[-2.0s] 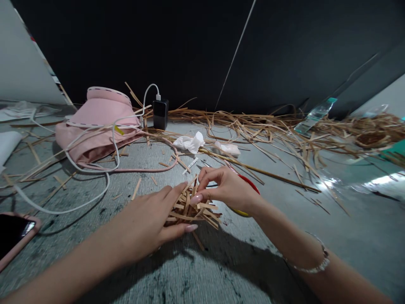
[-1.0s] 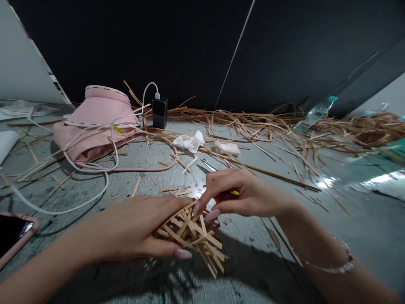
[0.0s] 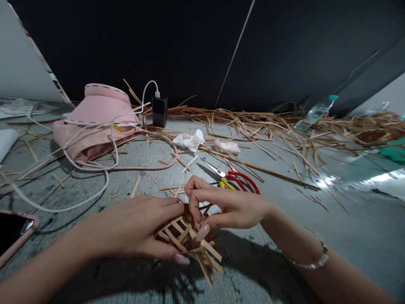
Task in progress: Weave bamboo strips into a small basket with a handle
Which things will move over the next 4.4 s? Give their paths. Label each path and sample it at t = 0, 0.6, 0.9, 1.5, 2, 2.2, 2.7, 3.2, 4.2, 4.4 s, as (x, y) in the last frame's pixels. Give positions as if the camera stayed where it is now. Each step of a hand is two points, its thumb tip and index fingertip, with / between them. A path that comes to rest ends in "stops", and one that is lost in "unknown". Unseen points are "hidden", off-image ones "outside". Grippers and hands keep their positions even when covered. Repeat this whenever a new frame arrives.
small woven bamboo basket: (181, 234) (179, 231) (180, 229) (167, 214) (165, 209) (163, 210) (163, 207) (169, 206) (174, 222) (175, 222)
left hand: (187, 261)/(194, 227) (187, 256)/(188, 227) (187, 252)/(190, 224) (178, 235)/(197, 187) (176, 220)/(189, 184) (178, 216)/(187, 186) (175, 208)/(171, 188) (172, 221)/(179, 195) (178, 241)/(187, 223) (180, 242)/(189, 225)
right hand: (197, 236)/(201, 228) (190, 228)/(193, 215) (193, 229)/(188, 211) (202, 272)/(213, 222) (189, 237)/(201, 218) (184, 233)/(197, 213) (180, 219)/(194, 207) (188, 193)/(197, 188) (203, 235)/(199, 233) (208, 238)/(200, 235)

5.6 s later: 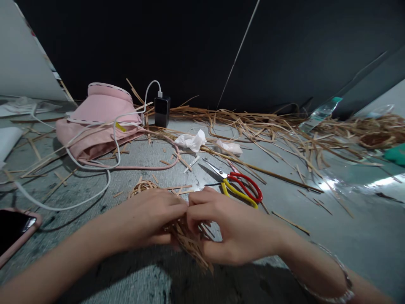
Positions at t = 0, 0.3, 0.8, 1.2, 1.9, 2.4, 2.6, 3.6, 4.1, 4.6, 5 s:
small woven bamboo basket: (175, 224) (174, 225) (173, 224) (172, 226) (173, 226) (172, 226) (173, 227) (171, 225) (172, 219) (172, 216) (171, 214)
left hand: (181, 240)/(188, 227) (180, 246)/(184, 227) (178, 241)/(184, 227) (178, 247)/(180, 228) (176, 249)/(179, 228) (177, 247)/(179, 229) (178, 248)/(175, 231) (167, 241)/(184, 225) (169, 226)/(184, 209) (164, 233)/(190, 197) (171, 223)/(185, 201)
right hand: (201, 248)/(200, 242) (197, 242)/(195, 238) (183, 236)/(189, 227) (177, 235)/(192, 222) (182, 240)/(189, 209) (180, 241)/(188, 208) (176, 236)/(187, 207) (201, 244)/(183, 252) (195, 241)/(188, 241) (197, 238)/(189, 234) (188, 239)/(183, 237)

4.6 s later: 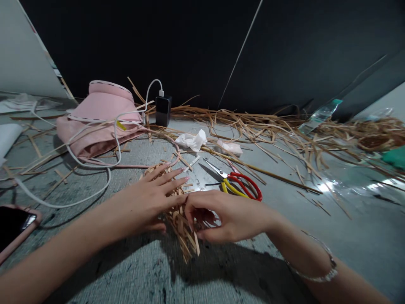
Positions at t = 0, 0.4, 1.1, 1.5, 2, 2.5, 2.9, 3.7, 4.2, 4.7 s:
left hand: (166, 231)/(193, 196) (173, 221)/(188, 199) (174, 221)/(188, 199) (174, 221)/(189, 198) (170, 213)/(187, 195) (169, 213)/(186, 195) (169, 214)/(185, 195) (170, 210)/(186, 194) (172, 215)/(184, 197) (169, 215)/(183, 196)
right hand: (200, 235)/(192, 231) (191, 237)/(187, 234) (194, 238)/(188, 236) (189, 240)/(185, 235) (177, 243)/(191, 229) (192, 242)/(188, 237) (178, 239)/(189, 231) (187, 222)/(191, 223) (173, 223)/(184, 211) (177, 222)/(184, 210)

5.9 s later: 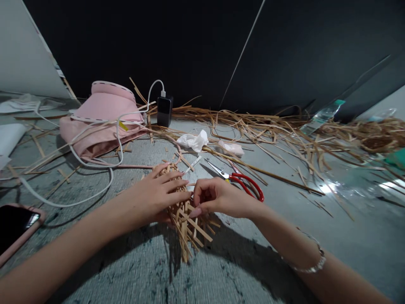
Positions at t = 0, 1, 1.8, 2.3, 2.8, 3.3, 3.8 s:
left hand: (172, 216)/(191, 196) (172, 215)/(189, 197) (171, 217)/(188, 196) (174, 214)/(189, 196) (178, 205)/(191, 197) (174, 213)/(193, 198) (175, 214)/(195, 198)
right hand: (190, 218)/(198, 207) (187, 214)/(194, 209) (188, 214)/(195, 206) (192, 211)/(198, 208) (190, 214)/(198, 207) (191, 214)/(199, 196) (193, 216)/(197, 200)

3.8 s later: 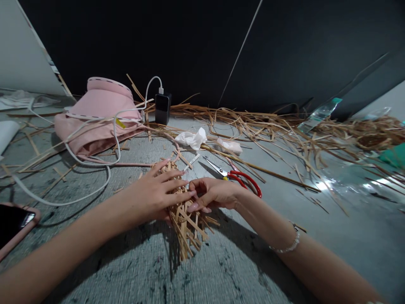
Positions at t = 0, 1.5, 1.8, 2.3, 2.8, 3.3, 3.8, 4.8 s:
left hand: (173, 211)/(194, 195) (173, 206)/(190, 188) (169, 215)/(195, 187) (173, 202)/(191, 191) (176, 199)/(187, 193) (175, 198)/(188, 192) (173, 197)/(190, 191) (174, 201)/(186, 194)
right hand: (192, 212)/(195, 196) (197, 204)/(201, 194) (199, 220)/(200, 209) (203, 221)/(199, 210) (197, 222)/(195, 214) (199, 228)/(192, 216) (195, 235)/(204, 216) (196, 247)/(184, 230)

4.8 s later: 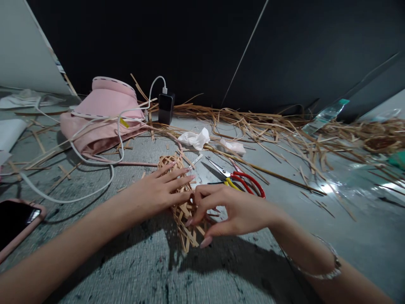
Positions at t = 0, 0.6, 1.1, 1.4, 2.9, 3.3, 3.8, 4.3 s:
small woven bamboo basket: (181, 207) (181, 198) (199, 182) (202, 190) (196, 200) (195, 201) (210, 187) (205, 187)
left hand: (179, 201)/(191, 195) (174, 199)/(191, 180) (191, 150)/(189, 142) (181, 145)/(189, 145) (181, 155)/(184, 159) (185, 153)/(182, 157) (194, 252)/(203, 173) unknown
right hand: (203, 248)/(191, 231) (211, 220)/(204, 191) (219, 191)/(209, 137) (194, 201)/(198, 146) (206, 259)/(187, 152) (206, 262)/(189, 152) (207, 246)/(205, 152) (199, 229)/(200, 167)

